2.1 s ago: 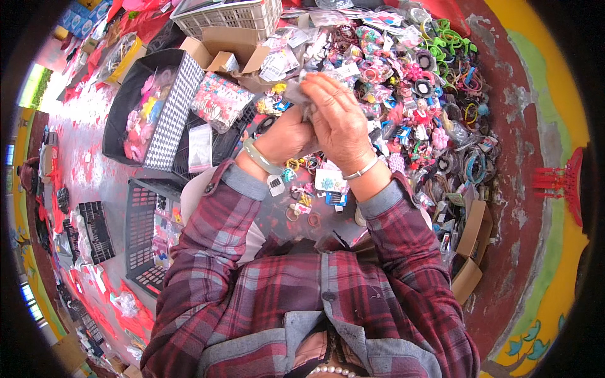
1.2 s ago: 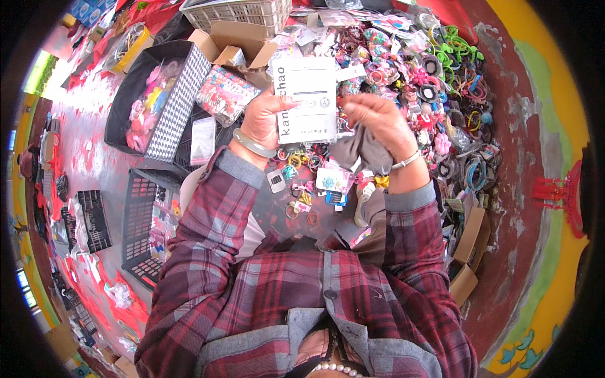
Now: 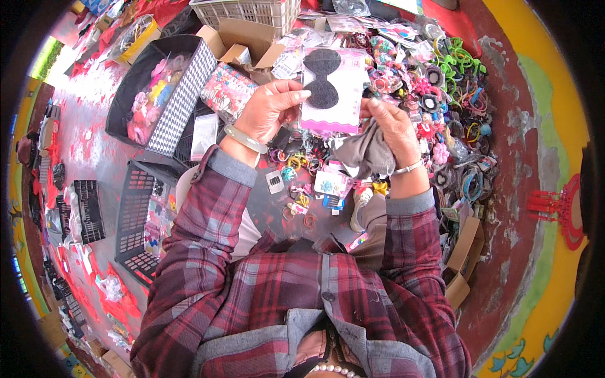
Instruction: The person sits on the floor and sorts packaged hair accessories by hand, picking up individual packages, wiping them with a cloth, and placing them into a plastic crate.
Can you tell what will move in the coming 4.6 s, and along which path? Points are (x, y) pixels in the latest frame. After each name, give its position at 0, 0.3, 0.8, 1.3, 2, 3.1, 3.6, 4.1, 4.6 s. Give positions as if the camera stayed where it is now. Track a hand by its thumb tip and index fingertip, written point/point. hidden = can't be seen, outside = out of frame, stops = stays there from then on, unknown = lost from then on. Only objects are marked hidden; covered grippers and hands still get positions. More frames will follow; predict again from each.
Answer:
grey wiping cloth: (365, 151) (355, 163) (356, 158) (357, 159) (357, 169) (364, 152) (364, 154) stops
packaged black bow on pink-edged card: (332, 91) (336, 105) (342, 96) (341, 99) (327, 118) (325, 128) (326, 128) (324, 131) (325, 134)
left hand: (301, 93)/(305, 90) (311, 108)/(311, 105) (306, 103)/(312, 100) (305, 99)/(311, 98) (299, 96)/(308, 96) (307, 106)/(312, 106) (306, 100)/(318, 98) (309, 104)/(314, 106) (325, 111)/(328, 107)
right hand: (371, 104)/(360, 105) (349, 119)/(342, 118) (356, 113)/(348, 110) (352, 116)/(345, 111) (343, 132)/(336, 133) (356, 115)/(352, 120) (355, 114)/(351, 117) (350, 119)/(344, 118) (343, 123)/(340, 116)

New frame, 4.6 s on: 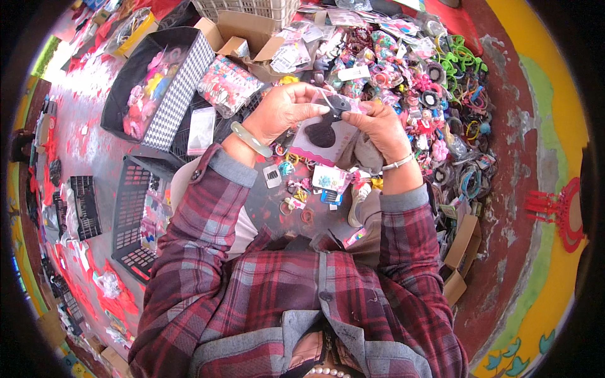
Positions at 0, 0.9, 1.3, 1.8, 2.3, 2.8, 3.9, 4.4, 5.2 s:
grey wiping cloth: (366, 153) (370, 134) (367, 134) (370, 141) (347, 212) (297, 207) (341, 178) (298, 248) (264, 242)
packaged black bow on pink-edged card: (326, 129) (338, 97) (338, 95) (340, 97) (301, 192) (298, 182) (270, 174) (251, 154) (220, 182)
left hand: (326, 105)/(330, 101) (319, 99)/(330, 83) (314, 92)/(327, 83) (292, 95)/(315, 86) (286, 169)/(312, 168) (265, 152)/(288, 139) (213, 161)/(239, 142) (193, 163)/(207, 140) (170, 207)/(176, 196)
right hand: (345, 117)/(341, 110) (382, 91)/(377, 91) (384, 91)/(378, 89) (390, 95)/(378, 91) (336, 160)/(327, 161) (332, 209)/(328, 177) (359, 165)/(353, 161) (290, 210)/(278, 209) (248, 210)/(246, 207)

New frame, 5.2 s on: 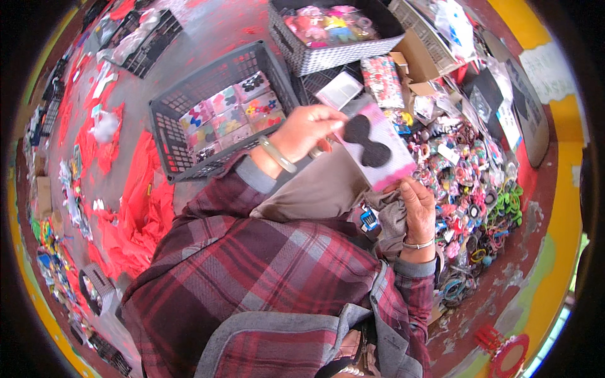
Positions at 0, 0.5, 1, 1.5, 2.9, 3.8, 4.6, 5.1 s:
grey wiping cloth: (388, 215) (372, 148) (370, 147) (365, 144) (356, 125) (448, 229) (413, 212) (411, 209)
packaged black bow on pink-edged card: (372, 146) (216, 95) (262, 103) (262, 108) (260, 101) stops
packaged black bow on pink-edged card: (420, 196) (420, 196) (420, 196) (420, 196) (420, 196) (420, 196) (406, 193) (406, 193)
left hand: (339, 124)/(346, 122) (203, 112)/(203, 110) (251, 122)/(253, 122) (249, 121)/(247, 120) (249, 98)/(250, 98) (390, 43)/(396, 42) (456, 137)/(456, 139) (452, 143)/(452, 146)
right hand: (402, 186)/(395, 183) (396, 113)/(379, 114) (400, 115)/(379, 121) (396, 112)/(375, 120) (384, 102)/(364, 114) (459, 216)/(458, 211) (403, 200)/(407, 197) (400, 198)/(409, 193)

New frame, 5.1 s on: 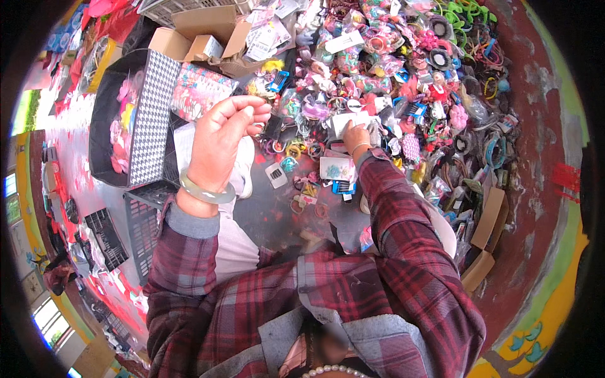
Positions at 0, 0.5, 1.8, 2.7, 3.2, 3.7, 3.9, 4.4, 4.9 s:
grey wiping cloth: (372, 130) (371, 126) (252, 126) (374, 86) (311, 135) (325, 116) (330, 108) (349, 107) (350, 113)
packaged black bow on pink-edged card: (350, 124) (331, 93) (255, 110) (282, 175) (283, 193) (300, 187) (301, 181) (289, 171) (293, 173)
left hand: (247, 108)/(261, 102) (249, 97)/(262, 92) (211, 105)/(268, 87) (274, 136)/(296, 117) (298, 149)/(317, 142) (313, 151)/(327, 147) (310, 148)/(323, 144) (288, 137)/(300, 139) (289, 137)/(303, 135)
right hand: (351, 134)/(354, 119) (360, 96)/(356, 97) (259, 157)/(250, 115) (425, 63)/(378, 44) (298, 142)/(297, 113) (311, 95)/(322, 94) (320, 84)/(329, 84) (367, 85)/(342, 78) (342, 84)/(344, 82)

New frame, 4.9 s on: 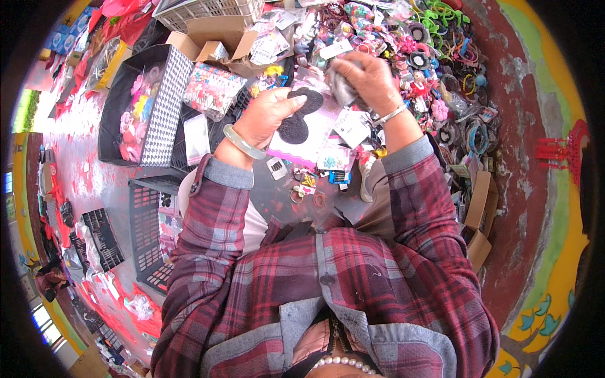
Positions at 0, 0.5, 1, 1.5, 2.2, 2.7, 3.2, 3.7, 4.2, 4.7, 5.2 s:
grey wiping cloth: (344, 85) (289, 90) (274, 106) (343, 57) (265, 94) (309, 117) (366, 103) (273, 97) (294, 78) (362, 62) (263, 90)
packaged black bow on pink-edged card: (304, 123) (290, 124) (289, 79) (288, 91) (256, 74) (262, 71) (263, 73) (272, 62) (298, 114) (283, 89) (263, 65)
left hand: (300, 98)/(310, 100) (279, 77)/(294, 72) (255, 66)/(285, 61) (258, 64)/(282, 59) (210, 65)/(230, 45) (212, 60)/(233, 43) (247, 60)/(268, 51) (257, 68)/(292, 60) (270, 69)/(303, 61) (261, 68)/(280, 52) (232, 62)/(264, 48)
right hand: (337, 63)/(338, 64) (288, 93)/(288, 70) (278, 123)/(268, 99) (347, 52)/(348, 39) (285, 123)/(264, 102) (312, 79)/(300, 79) (296, 121)/(284, 102) (297, 98)/(289, 65) (300, 76)/(302, 48) (371, 45)/(365, 41) (280, 104)/(277, 79)

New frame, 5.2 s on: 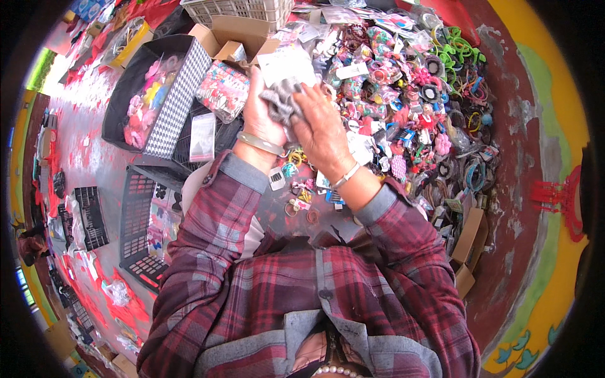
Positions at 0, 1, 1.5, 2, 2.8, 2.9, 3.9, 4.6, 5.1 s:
grey wiping cloth: (283, 102) (376, 76) (353, 99) (341, 113) (323, 135) (323, 136) hidden hidden (345, 163)
packaged black bow on pink-edged card: (286, 77) (317, 117) (310, 112) (312, 126) (300, 87) (300, 85) (311, 97) (120, 187) (172, 222)
left hand: (258, 69)/(290, 61) (315, 106)/(329, 88) (307, 105)/(316, 73) (318, 104)/(328, 85) (288, 76)/(309, 72) (284, 76)/(304, 70) (226, 70)/(272, 63) (116, 206)/(113, 201) (167, 231)/(165, 230)
right hand: (296, 120)/(298, 94) (390, 79)/(384, 62) (361, 83)/(350, 77) (352, 92)/(345, 80) (322, 114)/(316, 109) (322, 114)/(316, 109) (359, 111)/(349, 91) (345, 128)/(342, 115) (337, 145)/(337, 137)

